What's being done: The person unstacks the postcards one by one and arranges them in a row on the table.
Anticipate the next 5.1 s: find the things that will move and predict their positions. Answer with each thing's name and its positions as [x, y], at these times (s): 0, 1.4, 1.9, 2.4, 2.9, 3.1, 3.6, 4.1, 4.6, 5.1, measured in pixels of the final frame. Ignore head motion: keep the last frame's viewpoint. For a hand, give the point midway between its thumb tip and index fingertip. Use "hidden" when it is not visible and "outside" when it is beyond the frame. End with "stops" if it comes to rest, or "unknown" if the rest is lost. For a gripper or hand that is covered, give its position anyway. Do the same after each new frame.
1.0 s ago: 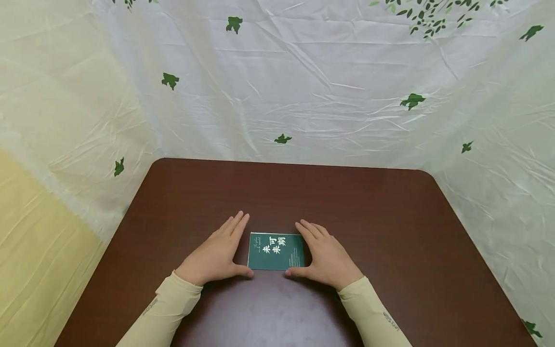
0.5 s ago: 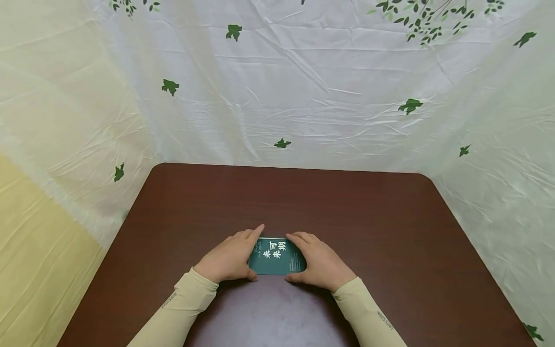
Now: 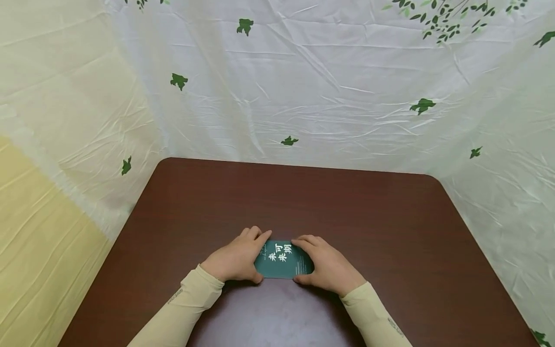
green postcard with four large white characters: [282, 259] [225, 226] [205, 220] stops
green postcard with three lines of text: hidden [278, 260] [278, 260] [278, 260] [278, 260] [278, 260] [281, 259] [280, 264] [279, 260] [263, 229]
left hand: [276, 251] [226, 219] [205, 215] [207, 217] [243, 227] [268, 244] [275, 255] [276, 258] [272, 253] [260, 225]
right hand: [301, 256] [250, 225] [229, 220] [227, 220] [258, 228] [278, 242] [295, 259] [297, 263] [295, 259] [281, 230]

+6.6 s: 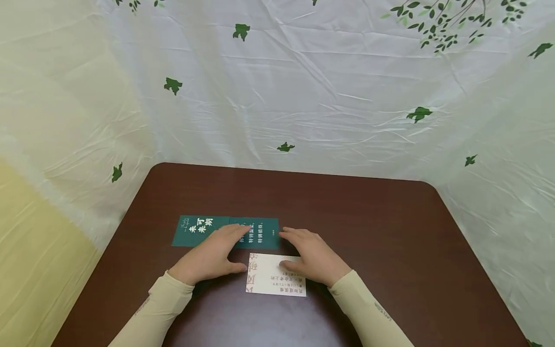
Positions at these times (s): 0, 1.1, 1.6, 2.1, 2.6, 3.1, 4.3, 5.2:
white postcard with red text: [277, 275] [278, 275] [279, 274] [290, 257] [305, 237] [309, 234] stops
left hand: [258, 245] [269, 269] [270, 269] [281, 252] [297, 233] [298, 231] [274, 252] [274, 272]
right hand: [289, 246] [300, 274] [301, 273] [310, 257] [324, 237] [325, 234] [306, 255] [295, 276]

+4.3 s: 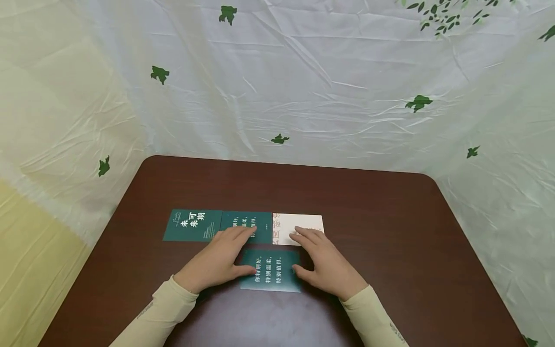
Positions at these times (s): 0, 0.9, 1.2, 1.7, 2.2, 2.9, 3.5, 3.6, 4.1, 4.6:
green postcard with three lines of text: [271, 270] [270, 269] [271, 270] [271, 271] [272, 272] [276, 268] [311, 251] [319, 244] [347, 236] [350, 234]
left hand: [267, 247] [266, 267] [266, 269] [266, 269] [268, 268] [273, 264] [306, 245] [315, 239] [345, 231] [346, 231]
right hand: [300, 249] [289, 270] [289, 270] [290, 269] [291, 270] [295, 269] [327, 251] [335, 245] [363, 233] [366, 233]

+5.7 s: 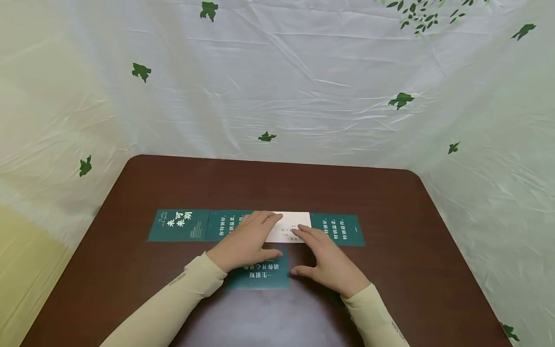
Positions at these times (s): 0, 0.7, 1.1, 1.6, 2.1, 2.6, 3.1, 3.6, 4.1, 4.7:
green postcard with two lines of text: [259, 269] [261, 268] [260, 269] [259, 269] [262, 270] [266, 270] [289, 261] [339, 241] [381, 230] [388, 230]
left hand: [291, 234] [259, 265] [256, 262] [256, 262] [257, 263] [262, 263] [289, 255] [336, 237] [377, 226] [386, 225]
right hand: [301, 248] [280, 268] [281, 269] [282, 267] [282, 267] [284, 265] [307, 257] [355, 239] [392, 229] [402, 228]

